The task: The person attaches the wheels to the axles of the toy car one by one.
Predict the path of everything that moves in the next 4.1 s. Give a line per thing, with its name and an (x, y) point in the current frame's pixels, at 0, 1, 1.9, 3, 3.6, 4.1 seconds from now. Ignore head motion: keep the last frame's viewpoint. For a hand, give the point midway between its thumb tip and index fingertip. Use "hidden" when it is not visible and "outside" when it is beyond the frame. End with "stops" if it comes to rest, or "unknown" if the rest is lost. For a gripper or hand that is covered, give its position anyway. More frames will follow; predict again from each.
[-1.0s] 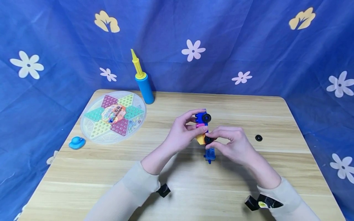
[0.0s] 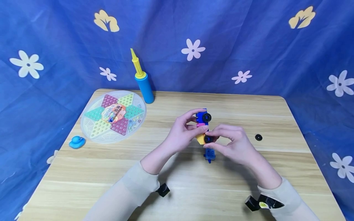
yellow, pink and dark blue block car: (202, 127) (199, 127) (202, 131) (201, 131) (205, 131) (209, 121)
left hand: (198, 119) (194, 118) (197, 130) (192, 133) (193, 133) (198, 122)
right hand: (197, 143) (205, 130) (195, 129) (201, 133) (200, 133) (204, 124)

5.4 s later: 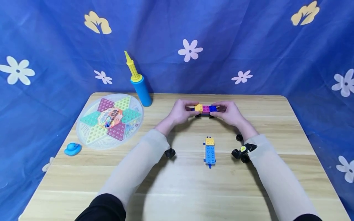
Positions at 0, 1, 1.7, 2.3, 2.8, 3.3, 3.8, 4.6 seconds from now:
light blue and yellow block car: (210, 152) (210, 152) (210, 152) (210, 152) (210, 152) (209, 152) (205, 142) (205, 139)
black toy wheel: (245, 159) (245, 159) (245, 159) (245, 159) (245, 159) (243, 156) (242, 146) (231, 145)
left hand: (190, 108) (187, 105) (194, 128) (198, 146) (205, 152) (204, 151) (201, 142) (199, 140)
right hand: (202, 110) (206, 108) (219, 121) (231, 141) (234, 159) (232, 156) (231, 148) (221, 147)

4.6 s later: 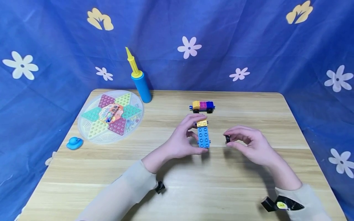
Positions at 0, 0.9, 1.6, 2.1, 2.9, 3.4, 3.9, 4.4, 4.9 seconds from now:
black toy wheel: (228, 139) (213, 140) (213, 143) (213, 140) (213, 140) (215, 141) (216, 139) (215, 142) (213, 143)
right hand: (218, 141) (206, 142) (204, 145) (203, 143) (203, 142) (208, 142) (209, 139) (208, 143) (205, 145)

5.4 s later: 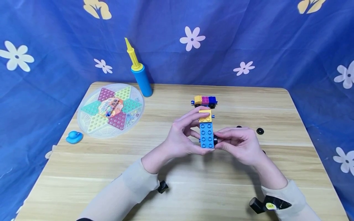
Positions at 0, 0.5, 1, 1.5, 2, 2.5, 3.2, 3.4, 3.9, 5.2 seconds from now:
light blue and yellow block car: (206, 130) (208, 130) (208, 132) (209, 127) (208, 127) (201, 127) (193, 126) (192, 126) (192, 127) (199, 130)
black toy wheel: (215, 140) (217, 141) (217, 145) (215, 142) (211, 141) (204, 141) (197, 140) (196, 139) (196, 139) (202, 143)
black toy wheel: (264, 152) (264, 152) (264, 152) (264, 152) (264, 152) (264, 152) (264, 152) (264, 152) (263, 155) (243, 135)
left hand: (200, 133) (201, 133) (202, 134) (200, 125) (202, 120) (195, 120) (186, 119) (186, 119) (185, 118) (192, 122)
right hand: (207, 142) (207, 139) (206, 146) (205, 144) (203, 144) (213, 142) (244, 145) (248, 149) (250, 155) (230, 134)

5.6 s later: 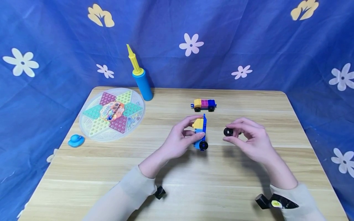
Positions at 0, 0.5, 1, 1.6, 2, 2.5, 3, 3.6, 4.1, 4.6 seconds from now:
light blue and yellow block car: (200, 132) (203, 133) (203, 134) (202, 134) (202, 134) (203, 136) (203, 139) (201, 134) stops
black toy wheel: (228, 132) (219, 128) (209, 126) (208, 126) (208, 126) (210, 128) (210, 131) (209, 134) hidden hidden
left hand: (194, 125) (197, 126) (198, 127) (198, 127) (197, 128) (199, 129) (200, 132) (194, 131) (195, 137) (193, 136)
right hand: (218, 135) (208, 131) (198, 129) (197, 128) (197, 129) (199, 130) (200, 134) (203, 135) (197, 136) (198, 138)

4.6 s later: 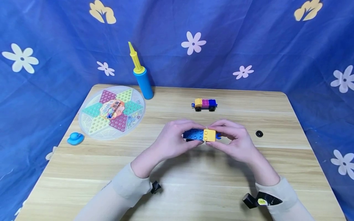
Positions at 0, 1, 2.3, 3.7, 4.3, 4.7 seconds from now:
light blue and yellow block car: (201, 135) (205, 125) (199, 125) (188, 127) (189, 131) (191, 133)
black toy wheel: hidden hidden hidden (190, 117) (193, 120) (196, 122)
left hand: (194, 136) (188, 118) (189, 116) (178, 116) (180, 122) (183, 124)
right hand: (200, 138) (202, 133) (195, 139) (231, 131) (230, 132) (227, 133)

